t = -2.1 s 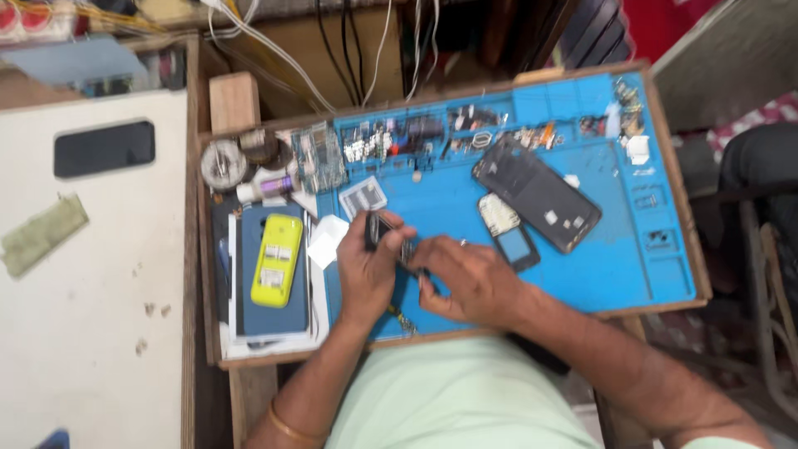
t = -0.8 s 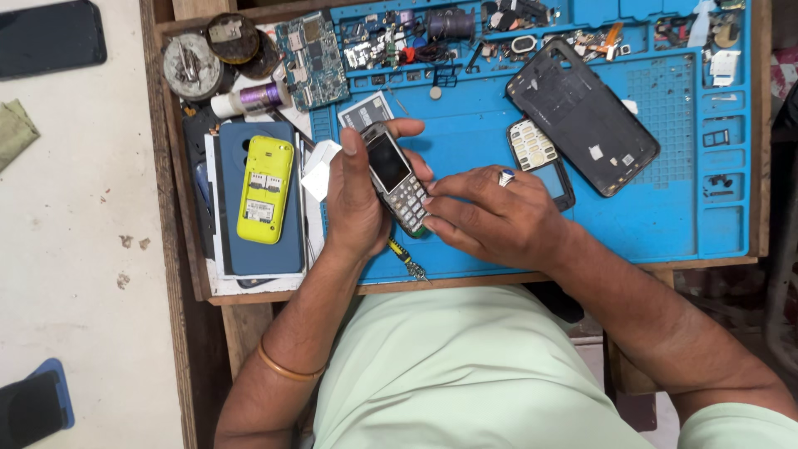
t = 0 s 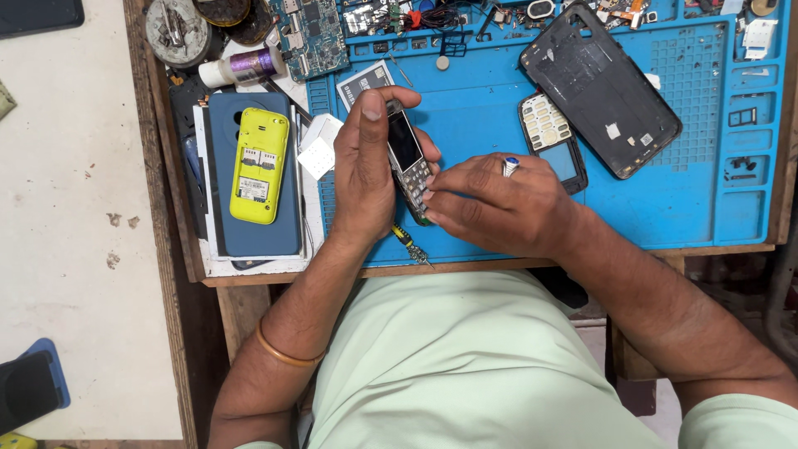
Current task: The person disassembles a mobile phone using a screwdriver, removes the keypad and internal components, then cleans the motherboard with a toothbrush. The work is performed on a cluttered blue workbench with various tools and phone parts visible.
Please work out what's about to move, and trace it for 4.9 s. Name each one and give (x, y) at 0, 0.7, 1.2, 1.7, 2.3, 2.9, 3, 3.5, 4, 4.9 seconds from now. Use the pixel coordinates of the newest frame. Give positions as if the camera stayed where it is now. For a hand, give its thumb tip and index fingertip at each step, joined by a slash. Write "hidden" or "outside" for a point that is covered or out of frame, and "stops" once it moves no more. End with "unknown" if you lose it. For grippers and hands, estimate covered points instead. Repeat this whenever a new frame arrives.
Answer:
green phone motherboard with attached screen: (409, 163) (420, 155) (433, 174) (419, 166) (389, 158) (385, 156) (386, 157) (388, 162) (392, 162) (372, 155)
silver metal keypad and screen frame: (410, 162) (421, 153) (435, 156) (461, 118) (450, 116) (450, 123) (450, 125) (456, 136) (464, 136) (478, 111)
clear keypad membrane: (419, 187) (434, 181) (448, 186) (485, 137) (468, 145) (471, 151) (471, 151) (476, 162) (494, 151) (437, 187)
left hand: (366, 104)/(415, 104) (376, 119)/(416, 83) (393, 132)/(443, 97) (400, 126)/(422, 90) (423, 135)/(385, 88) (435, 151)/(372, 91) (439, 149)/(375, 98) (446, 160)/(390, 121) (447, 158)/(395, 121) (362, 105)/(366, 78)
right hand: (431, 210)/(435, 197) (439, 213)/(451, 207) (458, 203)/(471, 215) (524, 133)/(520, 128) (488, 147)/(480, 105) (481, 153)/(462, 124) (481, 152)/(462, 125) (482, 144)/(468, 135) (468, 162)/(460, 148) (524, 106)/(471, 105)

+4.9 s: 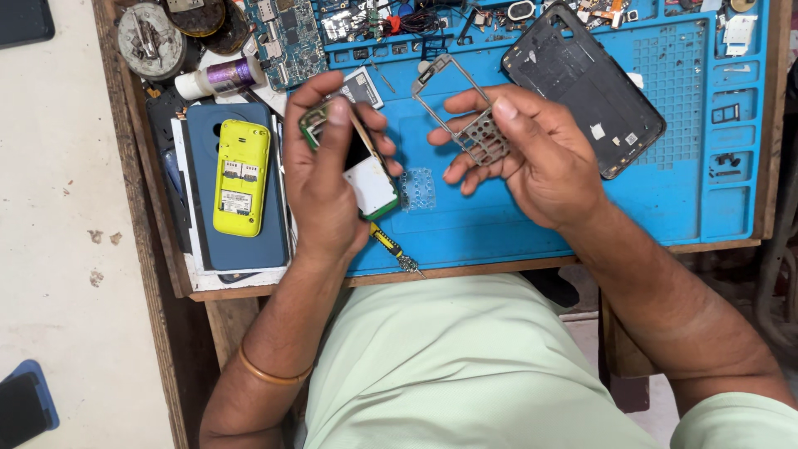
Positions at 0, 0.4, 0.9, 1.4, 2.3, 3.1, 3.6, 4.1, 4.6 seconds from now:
green phone motherboard with attached screen: (353, 158) (377, 168) (370, 166) (375, 168) (343, 146) (402, 159) (425, 164) (430, 188) (432, 180)
silver metal keypad and screen frame: (460, 110) (435, 127) (425, 154) (430, 164) (465, 101) (456, 87) stops
black inner phone housing: hidden hidden hidden hidden hidden hidden hidden (416, 184) (413, 165)
left hand: (339, 108)/(344, 79) (393, 128)/(386, 96) (402, 133)/(383, 99) (404, 134)/(389, 101) (280, 101)/(334, 71) (351, 103)/(419, 73) (383, 118)/(444, 95) (407, 126)/(468, 136) (391, 123)/(451, 107)
right hand: (506, 105)/(453, 104) (459, 161)/(430, 121) (454, 163)/(455, 90) (462, 169)/(460, 126) (495, 115)/(496, 67) (422, 213)/(421, 166) (432, 167)/(438, 130) (473, 124)/(485, 91) (484, 131)/(503, 101)

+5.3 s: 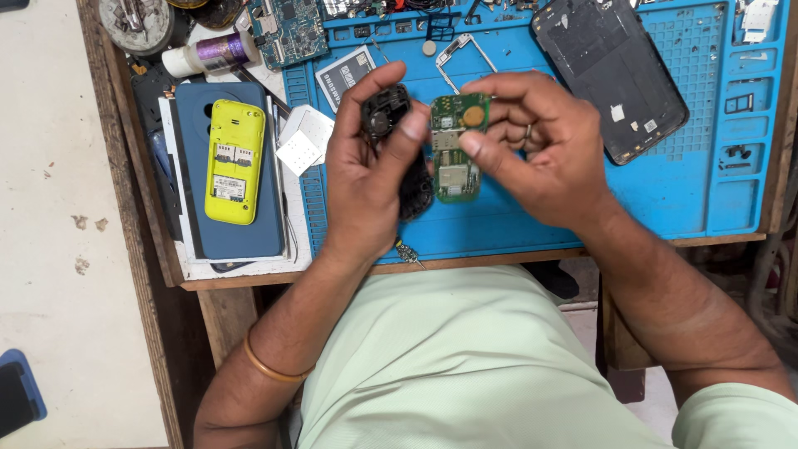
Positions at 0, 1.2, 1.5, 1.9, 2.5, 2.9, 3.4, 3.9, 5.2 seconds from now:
green phone motherboard with attached screen: (458, 147) (438, 125) (170, 57) outside (316, 146) (355, 130) (369, 135) (359, 131) (524, 139)
black smartphone back cover: (610, 75) (610, 75) (610, 75) (610, 75) (610, 75) (610, 75) (603, 84) (647, 103) (589, 97)
yellow feature phone: (234, 162) (234, 162) (234, 162) (234, 162) (234, 162) (234, 162) (234, 162) (234, 162) (168, 176)
dark blue phone case: (228, 173) (228, 173) (228, 173) (228, 173) (228, 173) (228, 173) (228, 173) (228, 173) (142, 177)
left hand: (419, 119)/(402, 76) (425, 126)/(425, 110) (154, 89)/(168, 97) outside (291, 160)/(291, 146) (342, 144)/(331, 121) (346, 148)/(343, 126) (346, 140)/(337, 124) (221, 189)/(146, 136)
right hand: (469, 141)/(472, 87) (477, 129)/(488, 49) (435, 198)/(425, 173) (409, 267)/(401, 241) (417, 251)/(418, 226) (454, 212)/(463, 183) (608, 104)/(627, 60) (683, 123)/(706, 76) (509, 163)/(507, 135)

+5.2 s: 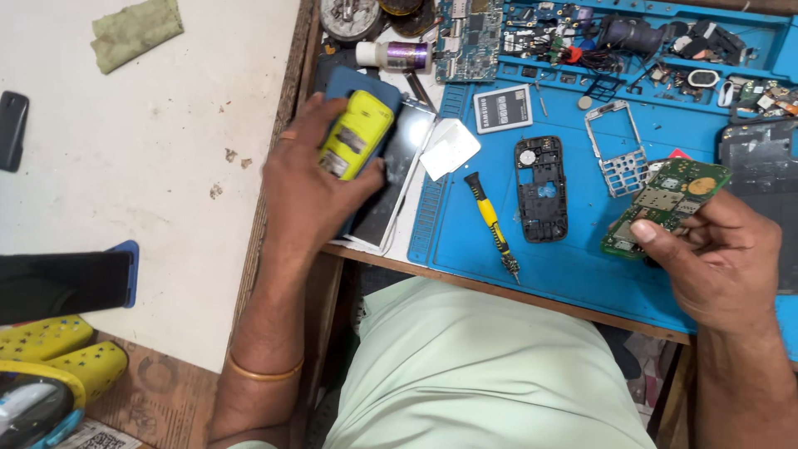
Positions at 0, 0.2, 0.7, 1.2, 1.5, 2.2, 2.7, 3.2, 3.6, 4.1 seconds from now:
green phone motherboard with attached screen: (665, 208) (668, 208) (663, 210) (659, 206) (653, 207) (654, 207) (652, 201) (642, 190) (647, 187) (648, 183)
yellow feature phone: (354, 137) (290, 117) (351, 140) (404, 169) (408, 180) (408, 180) (408, 180) (410, 168) (399, 165) (337, 125)
dark blue phone case: (353, 131) (292, 125) (348, 134) (392, 146) (403, 162) stops
white-edged tablet display panel: (380, 175) (380, 175) (380, 175) (380, 175) (354, 156) (336, 136) (359, 144) stops
left hand: (371, 163)/(338, 101) (320, 135)/(277, 76) (374, 156)/(336, 110) (415, 163)/(377, 122) (363, 135)/(326, 112) (292, 80)/(293, 91) (408, 168)/(382, 113) (417, 194)/(406, 136) (414, 183)/(396, 126) (411, 164)/(369, 111)
right hand: (640, 227)/(647, 199) (640, 227)/(650, 200) (637, 227)/(643, 197) (637, 223)/(642, 198) (631, 226)/(634, 193) (630, 224)/(635, 194) (630, 219)/(639, 191) (628, 208)/(644, 167) (633, 204)/(651, 157) (637, 200)/(639, 198)

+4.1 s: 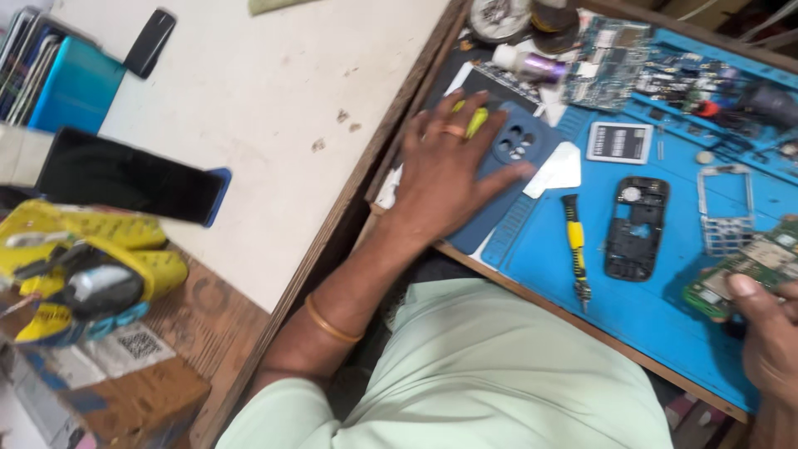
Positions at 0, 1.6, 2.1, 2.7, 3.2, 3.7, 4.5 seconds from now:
green phone motherboard with attached screen: (751, 267) outside (745, 309) (725, 272) (738, 234) (729, 199) (708, 187)
yellow feature phone: (469, 121) (496, 153) stops
green and white toothbrush: hidden hidden outside outside outside outside (783, 242)
right hand: (733, 281)/(735, 279) (774, 291)/outside (757, 328)/(732, 301) (775, 310)/(747, 267) (763, 303)/outside (787, 296)/(781, 250) (788, 275)/outside

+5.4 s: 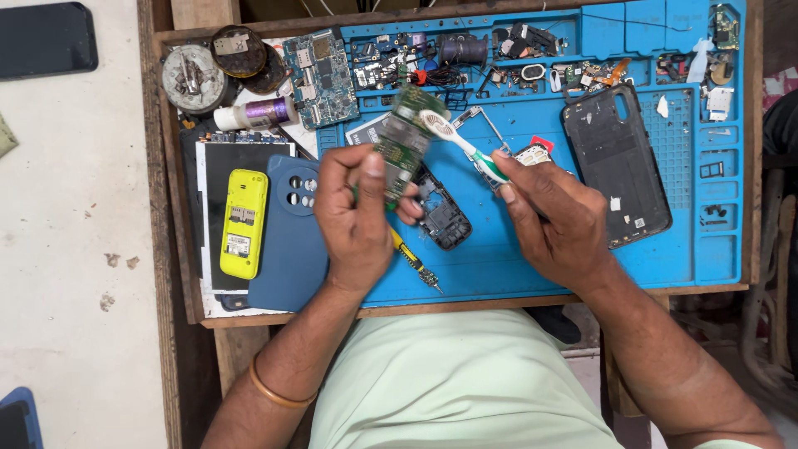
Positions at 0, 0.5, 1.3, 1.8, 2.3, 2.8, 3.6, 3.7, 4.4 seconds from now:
green phone motherboard with attached screen: (399, 147) (437, 169) (413, 154) (437, 161) (402, 131) (442, 155) (416, 144) (435, 154) (419, 141)
green and white toothbrush: (484, 162) (489, 158) (498, 155) (475, 176) (468, 180) (471, 170) (482, 164) (485, 160) (477, 184)
left hand: (376, 165)/(384, 158) (417, 182)/(420, 174) (392, 171)/(396, 161) (405, 171)/(409, 166) (370, 159)/(385, 145) (413, 178)/(419, 165) (392, 166)/(400, 154) (404, 173)/(410, 160) (386, 166)/(393, 155)
right hand: (507, 187)/(499, 151) (507, 183)/(504, 147) (511, 179)/(509, 143) (495, 196)/(487, 163) (492, 200)/(480, 170) (496, 191)/(488, 162) (503, 185)/(498, 151) (505, 183)/(500, 150) (496, 188)/(489, 160)

